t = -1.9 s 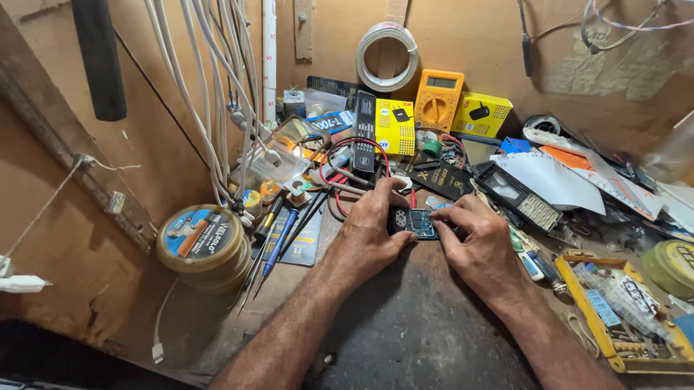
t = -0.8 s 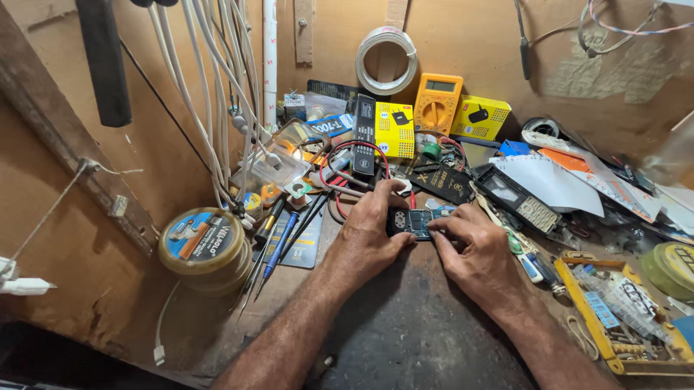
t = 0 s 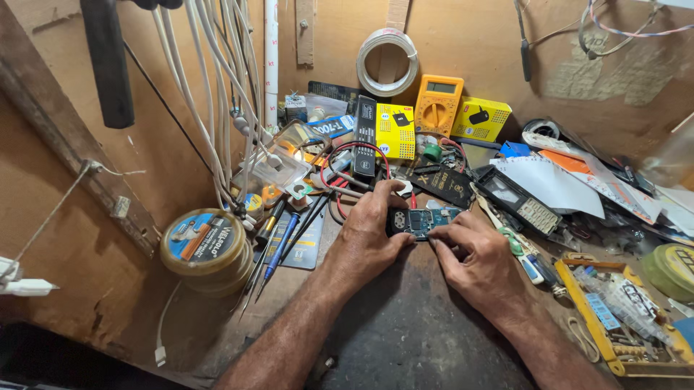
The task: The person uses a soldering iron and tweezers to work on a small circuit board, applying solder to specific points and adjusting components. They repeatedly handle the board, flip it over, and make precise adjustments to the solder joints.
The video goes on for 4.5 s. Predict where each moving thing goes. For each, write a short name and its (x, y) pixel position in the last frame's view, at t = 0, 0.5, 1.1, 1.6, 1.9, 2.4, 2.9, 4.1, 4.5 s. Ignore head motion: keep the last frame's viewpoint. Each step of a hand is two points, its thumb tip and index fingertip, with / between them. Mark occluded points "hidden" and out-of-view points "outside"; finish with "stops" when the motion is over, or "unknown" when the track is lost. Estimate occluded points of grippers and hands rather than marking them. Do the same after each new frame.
small metal blade: (430, 238) (434, 239) (438, 234) (439, 230) (441, 230) (438, 230) (438, 222) (433, 221) (426, 225)
left hand: (411, 239)/(400, 188) (412, 238)/(400, 187) (411, 240)/(398, 187) (410, 237)/(399, 187) (412, 238)/(400, 188) (410, 237)/(400, 187) (414, 241)/(407, 199) (419, 244)/(412, 202) (420, 245)/(414, 201)
right hand: (436, 244)/(432, 233) (436, 241)/(435, 233) (441, 236)/(442, 227) (440, 230)/(439, 222) (446, 227)/(447, 218) (439, 231)/(441, 221) (442, 231)/(444, 222) (435, 223)/(435, 216) (429, 226)/(429, 218)

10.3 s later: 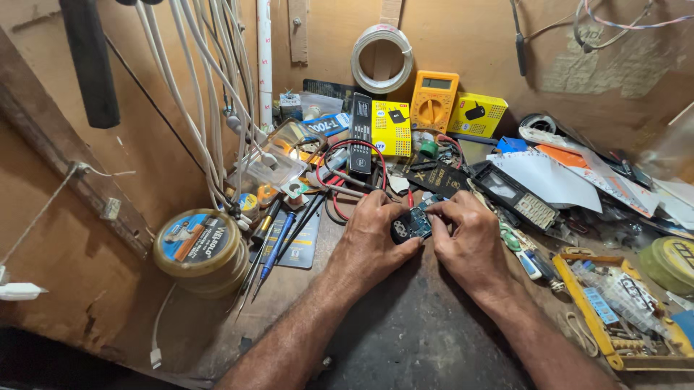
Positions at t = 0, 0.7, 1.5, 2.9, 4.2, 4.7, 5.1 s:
right hand: (432, 216)/(428, 209) (432, 219)/(430, 211) (431, 222)/(430, 214) (435, 219)/(435, 213) (434, 220)/(434, 214) (433, 220)/(433, 213) (440, 212)/(442, 210)

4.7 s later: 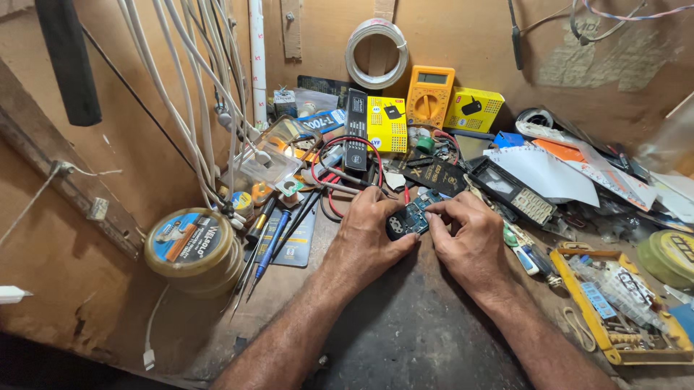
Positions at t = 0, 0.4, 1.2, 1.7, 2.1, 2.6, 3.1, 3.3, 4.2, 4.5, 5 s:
small metal blade: hidden (426, 208) (425, 200) (459, 217) (437, 216) stops
right hand: (429, 216)/(429, 208) (436, 207)/(438, 205) (430, 209)/(435, 198) (468, 209)/(475, 211) (442, 214)/(446, 210) (436, 213)/(439, 207) stops

